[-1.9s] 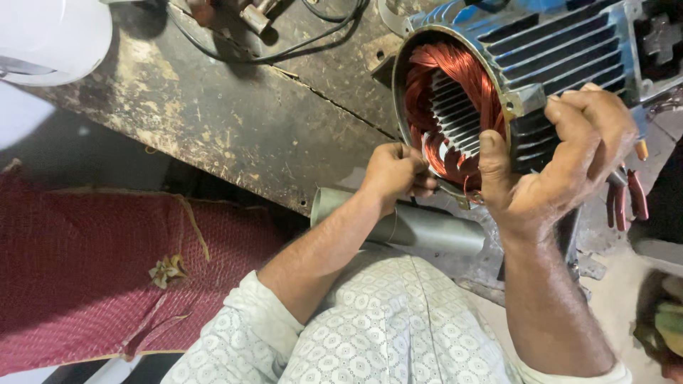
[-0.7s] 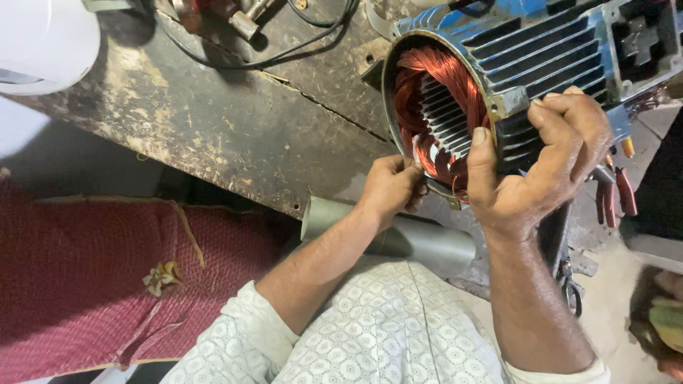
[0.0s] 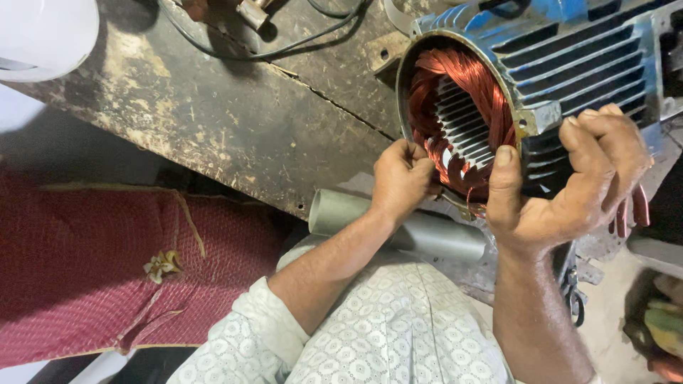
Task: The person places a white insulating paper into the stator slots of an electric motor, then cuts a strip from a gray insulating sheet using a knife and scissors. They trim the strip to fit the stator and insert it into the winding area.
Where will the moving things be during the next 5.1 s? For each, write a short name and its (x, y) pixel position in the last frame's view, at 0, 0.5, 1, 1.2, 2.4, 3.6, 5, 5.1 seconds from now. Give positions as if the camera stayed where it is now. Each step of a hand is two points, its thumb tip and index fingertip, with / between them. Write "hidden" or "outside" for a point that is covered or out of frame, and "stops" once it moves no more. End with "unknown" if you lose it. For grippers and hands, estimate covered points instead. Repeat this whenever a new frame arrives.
blue electric motor stator: (525, 94) (530, 94) (528, 97) (528, 94) (530, 104) (508, 139) stops
white half-round insulating paper: (427, 147) (428, 143) (425, 146) (425, 145) (417, 167) (440, 202) (444, 229) (442, 235)
gray rolled insulating sheet: (408, 229) (408, 229) (408, 229) (408, 229) (408, 229) (408, 229) (507, 276) (504, 271)
white tying string: (394, 230) (394, 230) (394, 230) (394, 230) (394, 230) (394, 230) (511, 275) (509, 268)
left hand: (428, 158)/(426, 163) (434, 157)/(432, 172) (434, 159)/(428, 171) (430, 160)/(431, 174) (410, 166)/(408, 175) (443, 223)/(446, 210) (470, 245)/(470, 236) (499, 277)/(498, 261)
right hand: (509, 147)/(562, 130) (507, 145)/(564, 120) (506, 149)/(561, 125) (509, 146)/(561, 126) (502, 149)/(558, 130) (529, 197)/(563, 180) (530, 340)/(478, 298) (521, 339)/(475, 292)

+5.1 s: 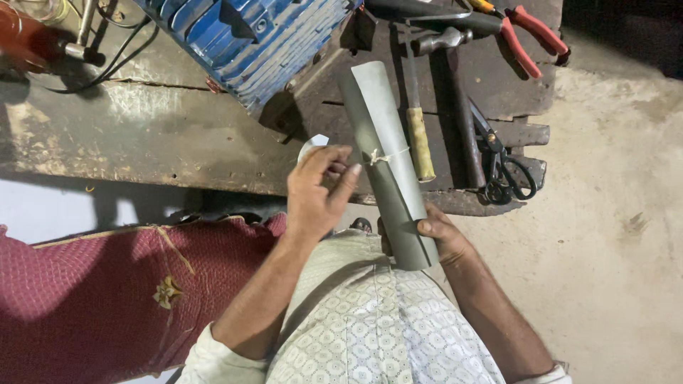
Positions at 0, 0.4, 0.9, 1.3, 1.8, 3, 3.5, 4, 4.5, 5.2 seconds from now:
gray rolled insulating sheet: (390, 166) (388, 173) (375, 175) (372, 172) (373, 165) (387, 160) (399, 183) (361, 171) (358, 176) (421, 169)
black scissors: (496, 156) (496, 156) (496, 156) (500, 151) (503, 183) (440, 236) (435, 250) (505, 186) (494, 146) (494, 146)
white tying string: (379, 158) (384, 161) (368, 178) (373, 157) (378, 160) (403, 159) (401, 167) (387, 169) (382, 168) (392, 145)
left hand: (356, 166)/(346, 150) (374, 167)/(370, 161) (374, 185)/(369, 161) (358, 184)/(366, 149) (386, 190)/(374, 150) (391, 183)/(383, 134) (398, 205)/(405, 160) (374, 183)/(364, 159) (372, 182)/(346, 146) (332, 141)/(308, 104)
right hand: (421, 226)/(385, 203) (401, 243)/(387, 203) (416, 207)/(419, 195) (494, 186)/(500, 164) (492, 212)/(515, 207) (427, 287)/(451, 276) (436, 305)/(435, 286) (474, 207)/(496, 203) (391, 182)/(412, 149) (432, 144)/(426, 127)

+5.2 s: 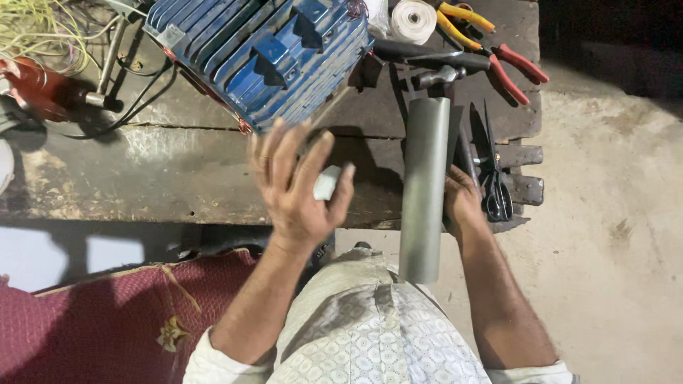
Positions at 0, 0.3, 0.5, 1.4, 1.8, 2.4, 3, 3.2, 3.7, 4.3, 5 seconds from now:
white half-round insulating paper: (327, 182) (327, 182) (327, 182) (318, 178) (314, 176) (416, 166) (421, 215) (409, 230) (384, 263) (347, 192) (299, 184)
gray rolled insulating sheet: (426, 190) (405, 187) (402, 182) (398, 181) (397, 182) (410, 186) (374, 193) (371, 198) (398, 193) (380, 194) (373, 198)
white tying string: (398, 169) (403, 160) (405, 154) (397, 153) (403, 134) (412, 102) stops
left hand: (349, 169)/(327, 137) (357, 135)/(348, 112) (413, 205)/(408, 194) (321, 185)/(306, 167) (311, 178)/(295, 158) (412, 173)/(405, 169) (415, 221)/(408, 220) (419, 248)/(410, 246) (393, 252)/(384, 244) (340, 176)/(343, 173) (293, 182)/(289, 175)
right hand: (435, 166)/(427, 151) (412, 152)/(413, 141) (400, 152)/(400, 146) (393, 158)/(386, 142) (392, 139)/(392, 131) (403, 159)/(393, 145) (382, 141)/(380, 132) (377, 133)/(374, 127) (418, 126)/(410, 116) (380, 195)/(370, 164) (383, 202)/(360, 168)

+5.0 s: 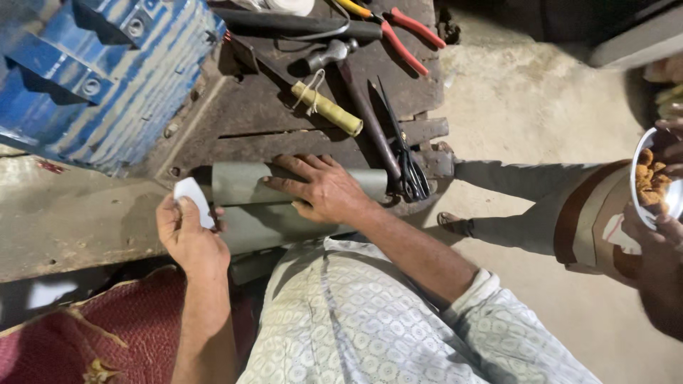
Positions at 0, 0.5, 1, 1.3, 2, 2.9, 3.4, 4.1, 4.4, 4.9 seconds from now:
white half-round insulating paper: (193, 201) (234, 202) (252, 189) (243, 185) (258, 183) (246, 182) (250, 176) (261, 208) (256, 185) (256, 173)
gray rolled insulating sheet: (280, 205) (287, 200) (282, 208) (274, 215) (284, 208) (286, 203) (291, 198) (293, 214) (292, 204) (293, 192)
left hand: (184, 200)/(179, 192) (224, 212)/(220, 203) (244, 191)/(241, 192) (243, 187)/(243, 191) (227, 186)/(237, 181) (232, 184)/(243, 183) (236, 180)/(245, 181) (248, 211)/(258, 215) (243, 188)/(253, 192) (247, 176)/(255, 180)
right hand: (293, 205)/(256, 175) (284, 191)/(280, 166) (283, 197)/(276, 168) (257, 189)/(244, 170) (263, 171)/(243, 176) (257, 182)/(225, 169) (262, 173)/(254, 153) (273, 197)/(267, 177) (271, 186)/(260, 169) (273, 169)/(257, 160)

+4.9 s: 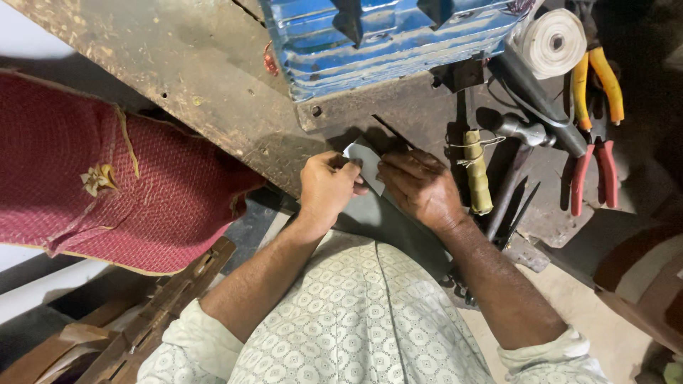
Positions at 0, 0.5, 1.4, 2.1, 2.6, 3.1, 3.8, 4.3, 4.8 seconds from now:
white half-round insulating paper: (365, 166) (368, 165) (370, 164) (368, 164) (354, 160) (276, 122) stops
gray rolled insulating sheet: (384, 215) (390, 214) (391, 217) (387, 213) (381, 211) (390, 216) (392, 219) (395, 223) (391, 214)
left hand: (356, 163)/(358, 171) (358, 162)/(360, 169) (360, 161)/(359, 166) (363, 171)/(346, 156) (341, 152)/(339, 148) (358, 201)/(361, 180) (373, 218)/(378, 191) (368, 216)/(372, 193) (369, 204)/(370, 193)
right hand: (385, 181)/(381, 165) (391, 178)/(383, 165) (391, 174)/(385, 165) (391, 170)/(378, 153) (391, 169)/(376, 153) (397, 176)/(373, 151) (393, 175)/(372, 150) (392, 179)/(380, 162) (445, 235)/(434, 222)

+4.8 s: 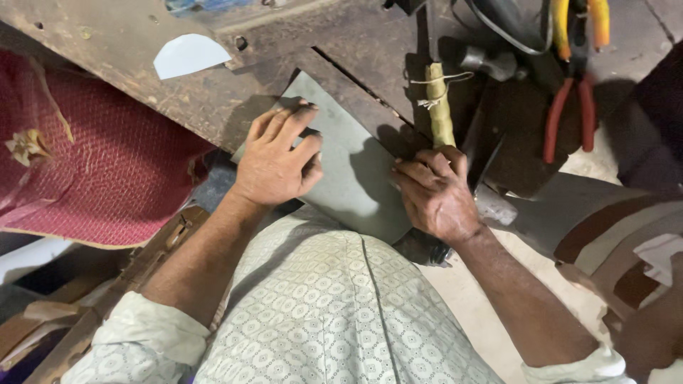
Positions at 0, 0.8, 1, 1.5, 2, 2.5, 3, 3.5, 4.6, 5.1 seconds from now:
white half-round insulating paper: (190, 55) (190, 55) (190, 55) (190, 55) (190, 55) (218, 48) (165, 234) (145, 263) (320, 190) hidden
gray rolled insulating sheet: (341, 165) (343, 176) (339, 179) (316, 173) (329, 212) (294, 193) (203, 248) outside (349, 158) (331, 139)
left hand: (316, 155)/(314, 141) (316, 159)/(328, 130) (327, 166)/(339, 128) (376, 195)/(386, 185) (160, 127)/(161, 115) (217, 67)/(196, 19) (160, 235)/(184, 217) (103, 274)/(126, 263) (307, 190)/(297, 169) (341, 227)/(340, 213)
right hand: (404, 187)/(392, 173) (411, 229)/(435, 204) (420, 229)/(429, 207) (422, 215)/(418, 202) (434, 244)/(423, 216) (406, 217)/(391, 193) (266, 228)/(242, 207) outside (390, 153)/(400, 104) (396, 131)/(387, 77)

